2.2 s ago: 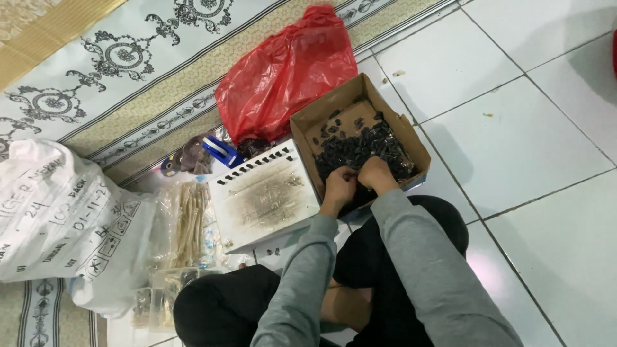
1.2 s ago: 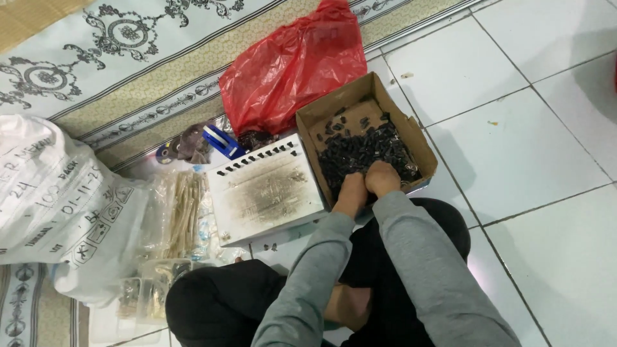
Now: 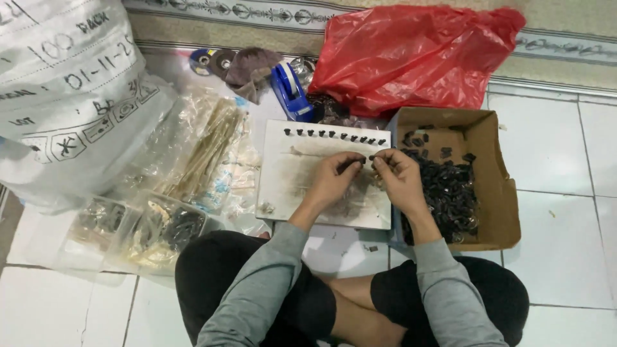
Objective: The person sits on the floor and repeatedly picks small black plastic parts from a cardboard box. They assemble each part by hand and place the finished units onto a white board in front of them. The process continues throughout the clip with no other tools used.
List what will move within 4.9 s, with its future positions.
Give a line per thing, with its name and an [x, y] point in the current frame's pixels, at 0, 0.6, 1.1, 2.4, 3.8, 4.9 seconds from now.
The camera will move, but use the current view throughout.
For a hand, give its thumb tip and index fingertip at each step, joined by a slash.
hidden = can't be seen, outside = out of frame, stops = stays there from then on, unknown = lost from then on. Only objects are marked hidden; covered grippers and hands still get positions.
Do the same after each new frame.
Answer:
left hand: [359, 162]/[363, 156] [363, 163]/[368, 158] [363, 163]/[370, 160] [369, 183]/[367, 153] [370, 185]/[369, 173] [395, 202]/[392, 212]
right hand: [377, 159]/[374, 159] [374, 159]/[372, 160] [374, 166]/[369, 167] [377, 153]/[378, 152] [391, 158]/[392, 152] [409, 208]/[404, 210]

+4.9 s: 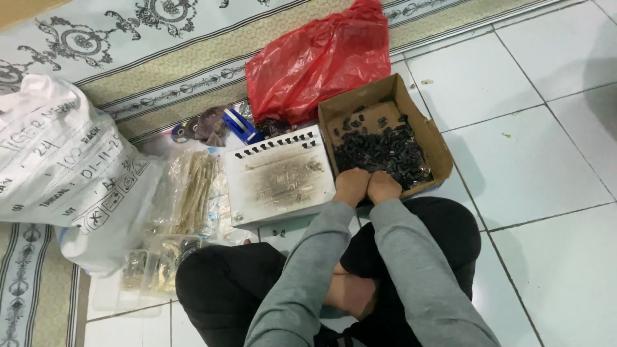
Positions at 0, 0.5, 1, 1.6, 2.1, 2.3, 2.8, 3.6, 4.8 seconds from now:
small black plastic part: hidden hidden hidden hidden hidden hidden [366, 158] [292, 148] [286, 150]
left hand: [358, 180]/[360, 189] [365, 184]/[363, 188] [367, 182]/[368, 180] [381, 177]/[371, 178] [374, 182]/[372, 180] [371, 183]/[374, 185] [344, 169]/[346, 162] [282, 154]/[283, 149] [284, 155]/[285, 150]
right hand: [376, 181]/[376, 185] [378, 182]/[375, 188] [382, 181]/[379, 189] [381, 182]/[382, 187] [382, 181]/[381, 186] [386, 183]/[383, 189] [369, 158]/[368, 154] [295, 149]/[295, 145] [290, 146]/[288, 144]

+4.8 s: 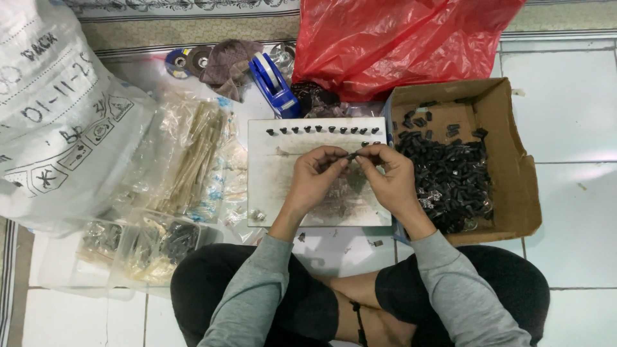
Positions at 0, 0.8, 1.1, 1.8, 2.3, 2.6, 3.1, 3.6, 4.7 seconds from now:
small black plastic part: [352, 156] [354, 157] [354, 157] [356, 163] [355, 157] [354, 161] [373, 144] [349, 145] [351, 146]
left hand: [345, 161]/[347, 153] [351, 160]/[353, 153] [351, 159]/[354, 150] [353, 164]/[360, 156] [351, 159]/[353, 151] [351, 163]/[354, 156] [345, 172]/[339, 145] [352, 175]/[342, 145] [350, 175]/[344, 159]
right hand: [361, 155]/[358, 151] [361, 158]/[357, 152] [358, 160]/[358, 152] [360, 161]/[357, 156] [364, 156]/[362, 151] [360, 162]/[356, 160] [381, 140]/[381, 138] [353, 148]/[357, 143] [357, 145]/[360, 141]

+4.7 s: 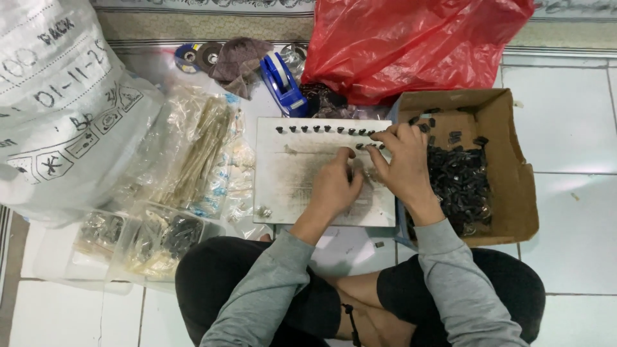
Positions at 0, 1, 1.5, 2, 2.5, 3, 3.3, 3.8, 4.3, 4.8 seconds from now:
small black plastic part: hidden hidden hidden hidden hidden [420, 183] [375, 173] [374, 165] [369, 166] [367, 168]
small black plastic part: hidden hidden hidden hidden hidden [403, 199] [353, 178] [364, 165] hidden hidden
left hand: [361, 174]/[355, 159] [424, 206]/[420, 213] [426, 221]/[424, 222] [427, 224]/[422, 221] [425, 212]/[421, 221] [403, 207]/[406, 195] [357, 185]/[354, 172] [362, 169]/[363, 158] [365, 170]/[366, 159] [364, 168]/[369, 159]
right hand: [369, 144]/[372, 140] [433, 207]/[430, 202] [431, 203]/[428, 207] [433, 212]/[428, 214] [430, 201]/[429, 205] [425, 188]/[423, 180] [378, 176]/[378, 169] [379, 168]/[379, 161] [377, 169]/[378, 162] [374, 171]/[373, 166]

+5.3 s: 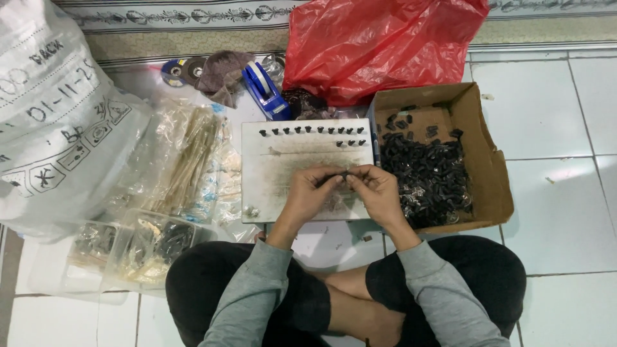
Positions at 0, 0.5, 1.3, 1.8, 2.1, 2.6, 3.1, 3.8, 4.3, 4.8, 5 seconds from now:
small black plastic part: [345, 174] [344, 174] [333, 143] [332, 147] [343, 148] stops
left hand: [341, 175]/[345, 167] [342, 177]/[345, 168] [330, 182]/[320, 152] [330, 176]/[322, 150] [331, 177]/[322, 150] [335, 183]/[329, 165] [410, 210]/[411, 214] [407, 200]/[406, 214] [425, 210]/[419, 217] stops
right hand: [349, 176]/[348, 172] [349, 177]/[349, 169] [336, 149]/[334, 146] [336, 154]/[330, 145] [343, 148]/[338, 140] [404, 177]/[402, 168] [418, 210]/[415, 206] [423, 204]/[417, 210] [422, 195]/[419, 201] [420, 197]/[420, 205] [421, 194]/[422, 200]

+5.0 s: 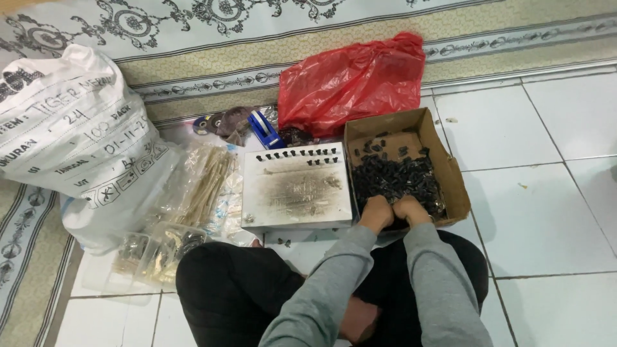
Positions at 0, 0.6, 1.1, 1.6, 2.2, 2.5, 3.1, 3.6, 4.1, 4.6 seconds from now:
small black plastic part: hidden hidden [375, 173] [304, 155] [302, 160] [300, 160] [301, 162] [302, 173] [305, 159] [304, 156]
left hand: [386, 211]/[384, 217] [386, 206]/[386, 212] [324, 185]/[327, 181] [293, 166]/[295, 162] [295, 160]/[299, 158] [295, 160]/[299, 158] [298, 161]/[301, 158] [297, 173]/[301, 171] [289, 174]/[287, 163] [290, 175]/[289, 159]
right hand: [397, 206]/[400, 212] [403, 199]/[403, 207] [378, 176]/[378, 171] [308, 159]/[308, 154] [308, 159]/[307, 155] [306, 160]/[305, 156] [306, 164]/[304, 160] [305, 177]/[306, 173] [307, 161]/[307, 157] [308, 159]/[307, 157]

